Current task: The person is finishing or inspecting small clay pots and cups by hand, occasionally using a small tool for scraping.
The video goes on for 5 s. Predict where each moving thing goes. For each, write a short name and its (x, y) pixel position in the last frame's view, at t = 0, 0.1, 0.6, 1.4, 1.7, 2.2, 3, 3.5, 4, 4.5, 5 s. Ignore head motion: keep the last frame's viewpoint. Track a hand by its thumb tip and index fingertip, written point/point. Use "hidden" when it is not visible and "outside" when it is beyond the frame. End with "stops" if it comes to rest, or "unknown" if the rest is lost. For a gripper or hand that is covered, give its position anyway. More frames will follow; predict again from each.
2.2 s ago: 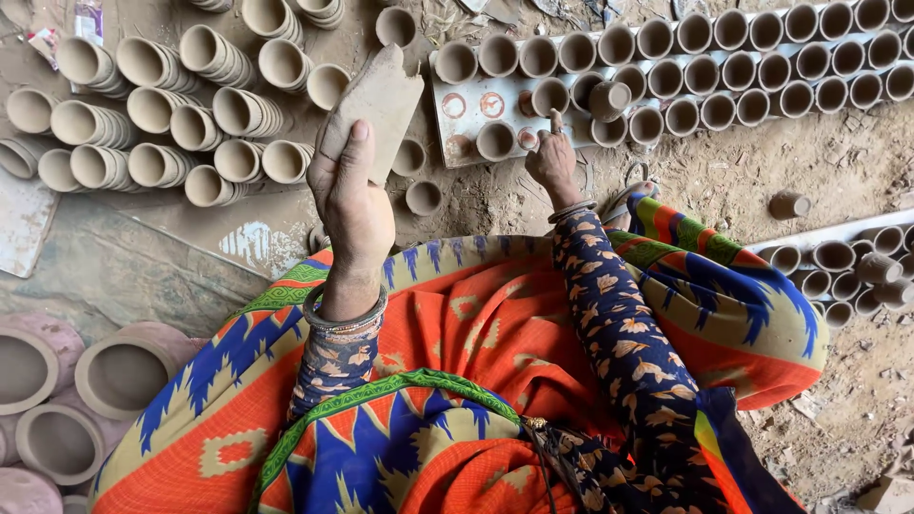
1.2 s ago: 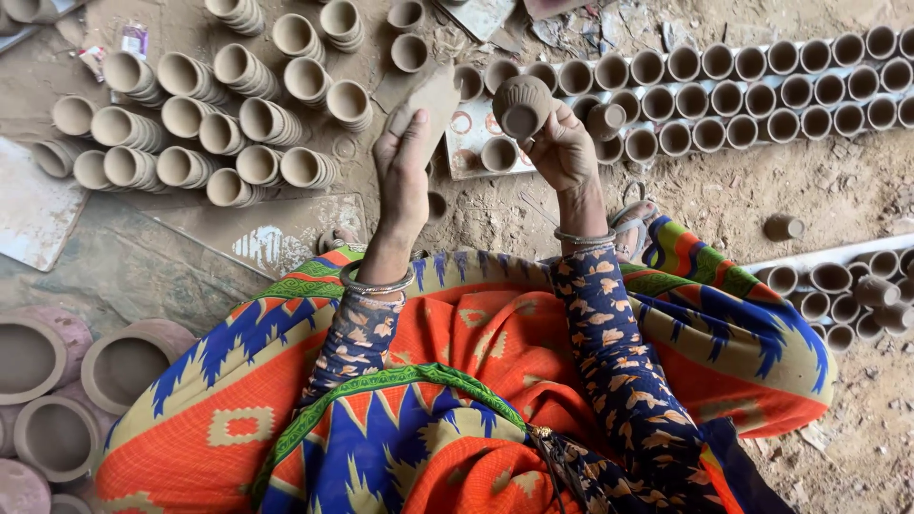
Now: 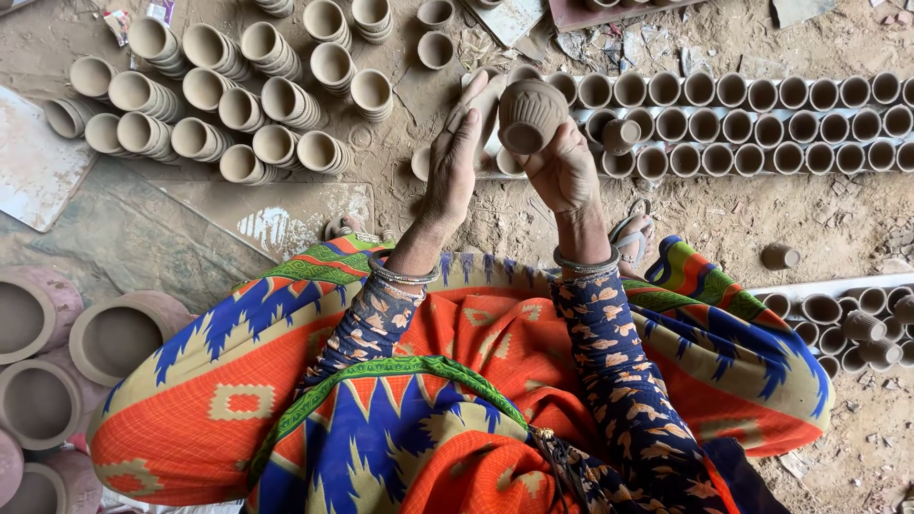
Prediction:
small ribbed clay cup: (531, 117) (510, 127) (515, 121) (515, 122) (533, 120) (505, 136) (533, 128) (523, 136) (496, 148) (518, 144) (554, 120)
flat clay-coloured scraping tool: (486, 110) (479, 96) (483, 92) (450, 123) (461, 136) (444, 90) (454, 130) (449, 138) (463, 120) (480, 100) (465, 137)
left hand: (469, 111)/(489, 78) (464, 108)/(476, 64) (454, 114)/(473, 58) (503, 144)/(494, 79) (530, 168)/(520, 105) (416, 84)/(440, 46) (526, 162)/(524, 94) (508, 144)/(501, 84) (457, 107)/(458, 52) (454, 105)/(479, 50) (532, 163)/(527, 95)
right hand: (570, 126)/(539, 100) (546, 143)/(532, 117) (530, 147)/(518, 113) (503, 159)/(498, 147) (516, 148)/(511, 137) (534, 159)/(511, 126) (516, 157)/(514, 142) (508, 168)/(510, 148) (502, 175)/(499, 162) (556, 144)/(527, 118) (545, 149)/(540, 122)

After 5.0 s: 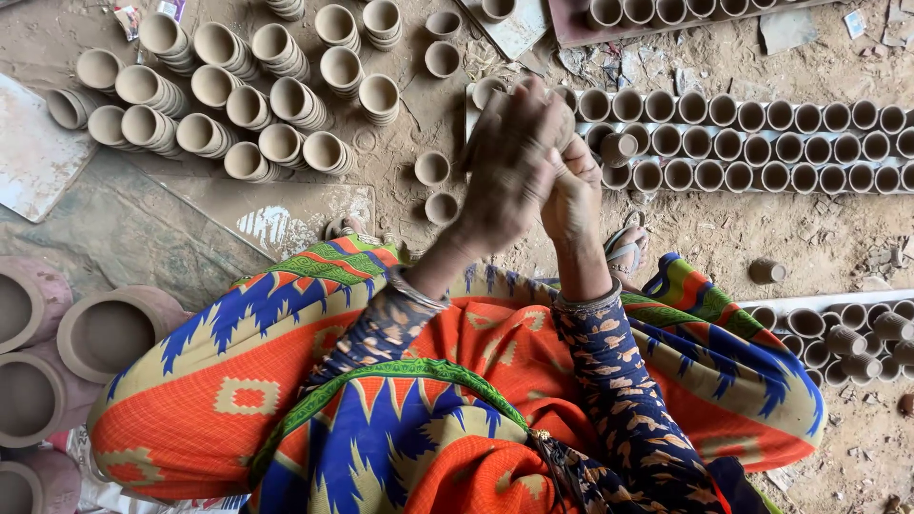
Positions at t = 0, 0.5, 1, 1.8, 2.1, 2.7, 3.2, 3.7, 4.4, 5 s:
small ribbed clay cup: (561, 126) (551, 135) (541, 143) (549, 137) (514, 158) (532, 141) (533, 159) (591, 189) (559, 187) (532, 185)
flat clay-coloured scraping tool: (480, 136) (481, 145) (462, 133) (472, 139) (499, 93) (503, 102) (503, 127) (488, 125) (515, 180) hidden
left hand: (545, 165)/(543, 98) (552, 178)/(553, 114) (533, 154)/(529, 88) (530, 151)/(526, 86) (481, 119)/(494, 65) (476, 107)/(520, 88) (509, 136)/(516, 96) (471, 136)/(491, 75) (611, 262)/(631, 216) (557, 173)/(538, 113)
right hand: (553, 154)/(549, 127) (539, 161)/(537, 146) (535, 162)/(533, 146) (530, 171)/(535, 141) (502, 199)/(505, 170) (568, 172)/(543, 126) (554, 151)/(552, 144) (617, 162)/(551, 184) (587, 160)/(623, 152) (541, 181)/(535, 153)

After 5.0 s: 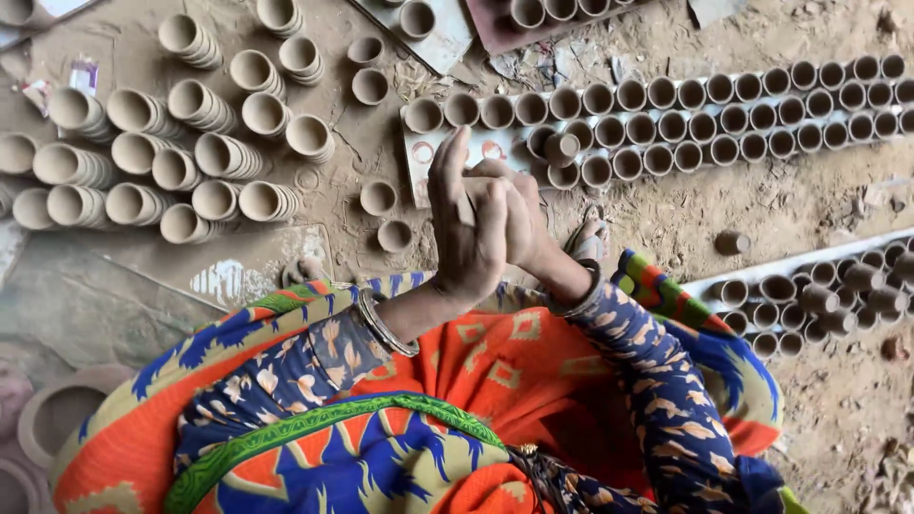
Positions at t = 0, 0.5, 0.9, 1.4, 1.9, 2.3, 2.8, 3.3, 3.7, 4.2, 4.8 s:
small ribbed clay cup: (483, 200) (483, 203) hidden hidden hidden (452, 209) (444, 214) (436, 219) (429, 224) hidden hidden
left hand: (497, 188)/(469, 133) (532, 299)/(581, 266) (554, 311)/(586, 252) (493, 194)/(494, 141) (511, 254)/(530, 244) (437, 157)/(451, 130) (456, 203)/(467, 166) (485, 250)/(492, 211) (412, 156)/(430, 136) (409, 161)/(414, 122) (415, 154)/(421, 121)
right hand: (491, 195)/(480, 168) (494, 190)/(485, 165) (480, 191)/(474, 170) (458, 192)/(454, 177) (453, 228)/(457, 212) (447, 209)/(444, 164) (451, 217)/(451, 212) (454, 216)/(448, 210) (430, 222)/(422, 193) (431, 218)/(428, 210) (432, 211)/(428, 173)

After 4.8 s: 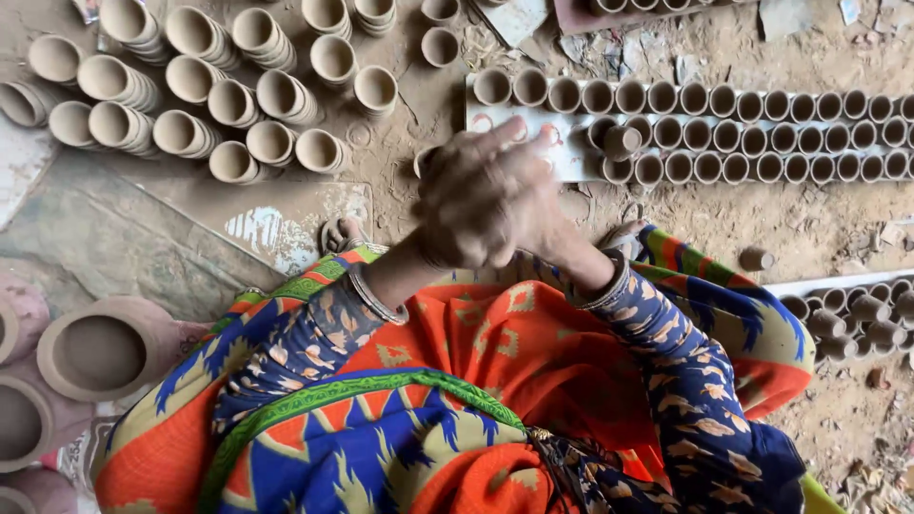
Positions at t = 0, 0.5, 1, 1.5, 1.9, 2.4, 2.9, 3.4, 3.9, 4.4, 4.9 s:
small ribbed clay cup: hidden hidden (492, 198) (537, 161) (532, 165) (506, 141) (505, 168) (529, 151) (510, 172) (541, 175) (521, 141)
flat clay-coloured scraping tool: hidden hidden (453, 170) (427, 121) (480, 190) (454, 155) (447, 161) (456, 180) (466, 202) (463, 186) (461, 171)
left hand: (470, 113)/(479, 78) (528, 189)/(535, 151) (461, 119)/(478, 108) (523, 170)/(518, 122) (543, 194)/(536, 178) (520, 180)/(521, 145) (483, 201)/(504, 174) (534, 200)/(532, 161) (513, 203)/(515, 162) (535, 203)/(540, 177) (525, 176)/(534, 143)
right hand: (475, 176)/(475, 137) (482, 174)/(478, 163) (520, 165)/(476, 170) (556, 118)/(512, 121) (569, 141)/(529, 129) (546, 116)/(519, 111) (517, 123)/(497, 150) (562, 126)/(522, 115) (520, 133)/(498, 138) (561, 146)/(525, 136) (533, 129)/(511, 122)

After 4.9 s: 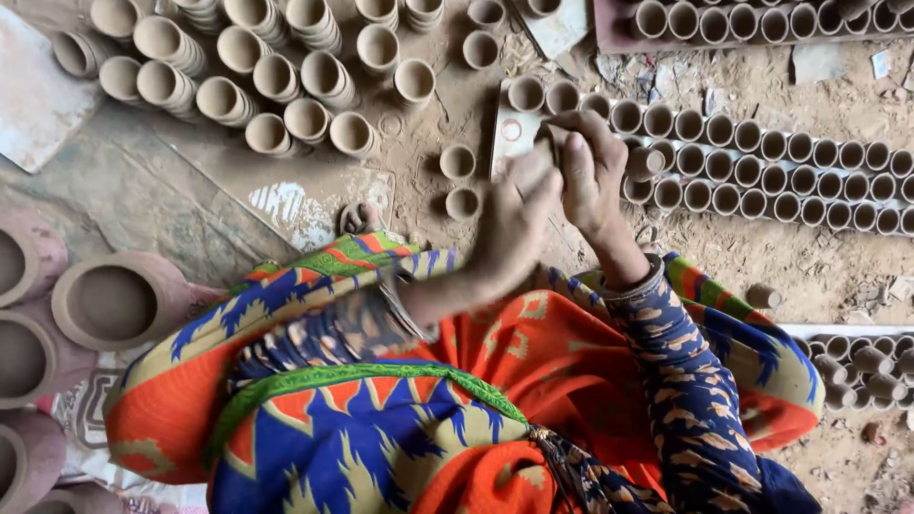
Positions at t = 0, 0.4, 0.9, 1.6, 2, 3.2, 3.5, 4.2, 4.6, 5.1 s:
small ribbed clay cup: (558, 150) (551, 174) (607, 161) (574, 168) hidden (546, 171) (559, 169) (573, 165) (597, 151) (585, 160)
flat clay-coloured scraping tool: (494, 174) (492, 165) (493, 91) (496, 126) (513, 154) (504, 136) (493, 127) (525, 179) (515, 158) (536, 194)
left hand: (559, 184)/(570, 153) (530, 217)/(552, 193) (493, 117)/(517, 68) (549, 164)/(562, 87) (589, 208)/(616, 152) (533, 142)/(554, 83) (540, 152)/(563, 91) (600, 254)/(636, 209) (584, 231)/(614, 180) (612, 266)/(653, 219)
right hand: (572, 139)/(550, 131) (577, 124)/(544, 152) (621, 108)/(576, 136) (606, 132)/(556, 127) (597, 158)/(562, 149) (522, 223)/(535, 127) (527, 208)/(550, 128) (534, 214)/(532, 181) (544, 195)/(562, 137) (559, 171)/(581, 128)

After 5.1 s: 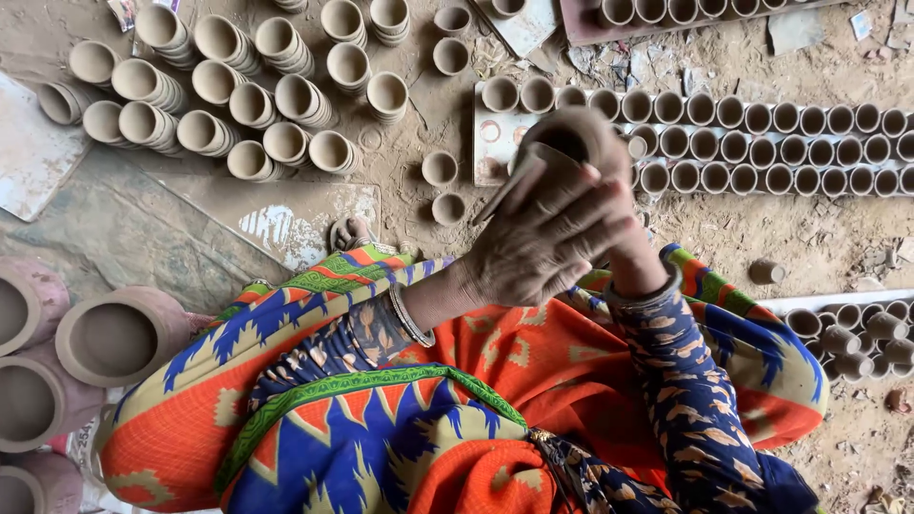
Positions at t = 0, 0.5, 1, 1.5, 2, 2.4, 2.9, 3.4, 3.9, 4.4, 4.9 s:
small ribbed clay cup: (560, 148) (519, 176) (556, 149) (547, 170) (529, 179) (541, 222) (536, 216) (531, 208) (524, 199) (509, 184) (509, 195)
flat clay-coloured scraping tool: (511, 187) (513, 187) (502, 172) (444, 131) (461, 157) (465, 186) (469, 219) (473, 249) (464, 153) (479, 128) (493, 172)
left hand: (593, 254)/(631, 203) (605, 253)/(646, 203) (593, 242)/(637, 197) (500, 178)/(547, 103) (565, 207)/(553, 109) (564, 247)/(524, 146) (514, 175)/(505, 132) (582, 320)/(612, 291) (460, 112)/(487, 80) (495, 135)/(502, 74) (485, 126)/(509, 110)
right hand: (535, 161)/(554, 116) (511, 197)/(529, 134) (519, 198)/(543, 129) (511, 203)/(532, 124) (516, 182)/(533, 135) (536, 245)/(523, 201) (499, 220)/(512, 184) (511, 249)/(512, 201) (501, 243)/(503, 173) (488, 210)/(511, 147) (491, 213)/(510, 166)

